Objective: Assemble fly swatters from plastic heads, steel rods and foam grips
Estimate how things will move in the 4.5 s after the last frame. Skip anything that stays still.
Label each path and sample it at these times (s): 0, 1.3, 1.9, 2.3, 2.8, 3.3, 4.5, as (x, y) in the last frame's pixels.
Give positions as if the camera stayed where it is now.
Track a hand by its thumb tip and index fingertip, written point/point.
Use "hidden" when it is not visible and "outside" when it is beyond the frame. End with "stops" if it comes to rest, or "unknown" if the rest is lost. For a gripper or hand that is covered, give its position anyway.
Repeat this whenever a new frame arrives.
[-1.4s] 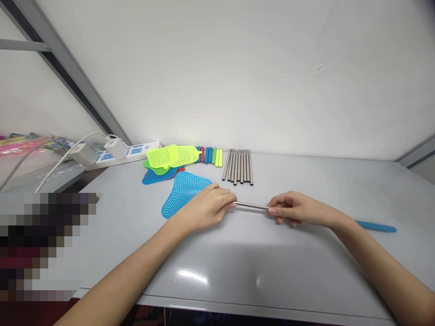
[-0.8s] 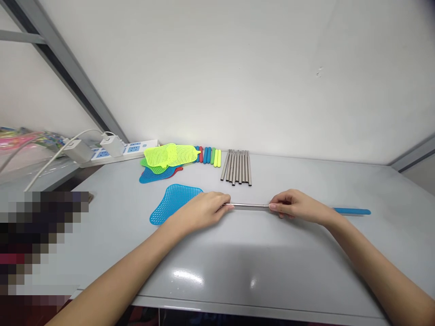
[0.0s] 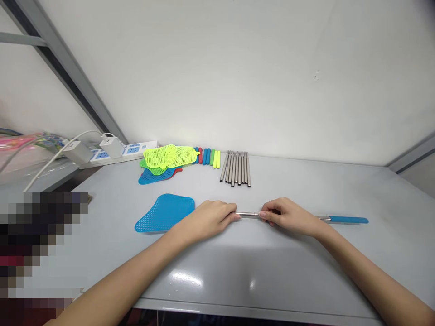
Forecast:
blue fly swatter with steel rod: (245, 215) (250, 215) (253, 219) (254, 216) (254, 209) (260, 206) (256, 214)
left hand: (240, 216)/(231, 221) (241, 216)/(231, 223) (249, 223)/(236, 225) (249, 220)/(236, 222) (235, 207)/(219, 214) (236, 205)/(220, 213) (241, 212)/(227, 217)
right hand: (261, 214)/(267, 225) (258, 214)/(262, 224) (261, 220)/(273, 234) (263, 219)/(272, 233) (266, 213)/(269, 218) (269, 207)/(280, 219) (264, 215)/(269, 230)

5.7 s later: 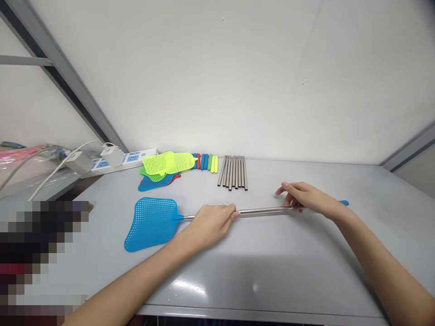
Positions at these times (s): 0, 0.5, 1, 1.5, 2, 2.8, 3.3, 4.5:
blue fly swatter with steel rod: (243, 212) (249, 227) (249, 232) (250, 235) (252, 222) (251, 233) (253, 229) (247, 221)
left hand: (239, 214)/(230, 221) (246, 227)/(238, 232) (242, 236)/(239, 239) (240, 239)/(242, 240) (245, 224)/(233, 228) (247, 235)/(237, 237) (249, 231)/(237, 233) (242, 223)/(232, 227)
right hand: (281, 185)/(277, 198) (257, 229)/(260, 238) (255, 233)/(260, 247) (251, 235)/(259, 251) (260, 224)/(265, 234) (256, 232)/(269, 247) (256, 227)/(263, 246) (266, 222)/(275, 234)

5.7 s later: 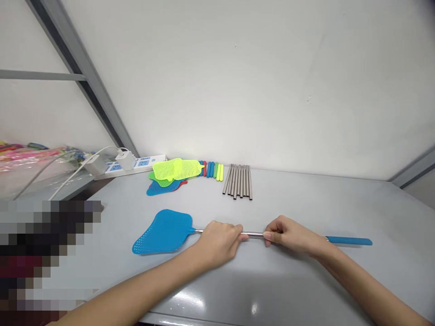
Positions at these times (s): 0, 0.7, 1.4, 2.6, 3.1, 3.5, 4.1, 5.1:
blue fly swatter with steel rod: (251, 234) (250, 235) (251, 228) (246, 217) (248, 221) (249, 222) (260, 238) (255, 235)
left hand: (247, 236)/(236, 240) (249, 236)/(237, 242) (244, 226)/(227, 229) (238, 216)/(221, 220) (240, 219)/(222, 222) (240, 219)/(224, 224) (252, 237)/(238, 241) (248, 237)/(237, 241)
right hand: (265, 236)/(270, 249) (262, 237)/(265, 249) (262, 231)/(264, 244) (266, 219)/(272, 232) (263, 222)/(272, 237) (263, 222)/(271, 239) (257, 240)/(271, 251) (257, 234)/(262, 248)

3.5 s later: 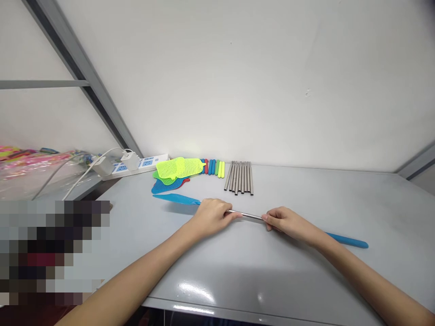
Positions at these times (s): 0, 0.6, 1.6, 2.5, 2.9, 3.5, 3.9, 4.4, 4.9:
blue fly swatter with steel rod: (249, 216) (261, 231) (255, 228) (257, 236) (257, 230) (259, 228) (263, 234) (264, 244) (268, 244)
left hand: (241, 213)/(226, 218) (252, 230)/(240, 234) (249, 230)/(239, 234) (254, 239)/(244, 240) (254, 233)/(237, 229) (249, 226)/(232, 232) (252, 234)/(234, 234) (259, 244)/(239, 242) (255, 240)/(238, 239)
right hand: (263, 215)/(271, 231) (258, 232)/(271, 242) (257, 227)/(263, 240) (255, 235)/(267, 251) (256, 231)/(263, 247) (261, 229)/(267, 243) (262, 232)/(273, 244) (261, 241)/(273, 252) (257, 233)/(266, 252)

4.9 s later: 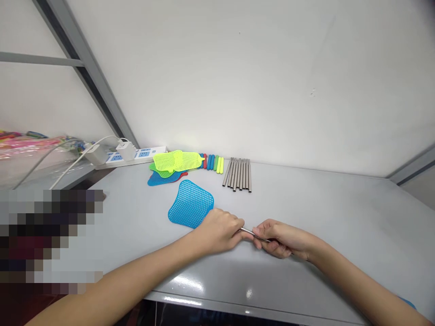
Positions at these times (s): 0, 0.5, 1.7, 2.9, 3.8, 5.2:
blue fly swatter with steel rod: (264, 240) (257, 223) (255, 231) (258, 231) (243, 208) (248, 221)
left hand: (252, 236)/(234, 234) (248, 223)/(230, 226) (249, 232)/(231, 229) (250, 230)/(233, 231) (237, 208)/(222, 212) (243, 224)/(231, 226)
right hand: (254, 229)/(261, 248) (259, 226)/(263, 239) (257, 230)/(268, 245) (256, 224)/(259, 247) (266, 215)/(276, 225) (267, 223)/(280, 235)

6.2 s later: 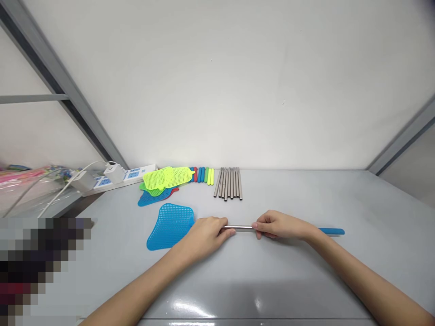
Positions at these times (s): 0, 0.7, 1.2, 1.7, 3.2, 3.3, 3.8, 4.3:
blue fly swatter with steel rod: (242, 227) (241, 227) (240, 216) (243, 225) (242, 227) (244, 226) (249, 223) (249, 223)
left hand: (234, 230)/(224, 235) (232, 229)/(222, 235) (226, 219)/(211, 227) (231, 226)/(214, 232) (234, 227)/(218, 237) (234, 226)/(221, 233) (235, 224)/(234, 200) (236, 223)/(235, 203)
right hand: (254, 226)/(261, 241) (255, 231)/(261, 239) (261, 216)/(268, 225) (259, 224)/(268, 237) (254, 233)/(259, 238) (255, 232)/(259, 237) (253, 228)/(259, 236) (253, 227)/(260, 235)

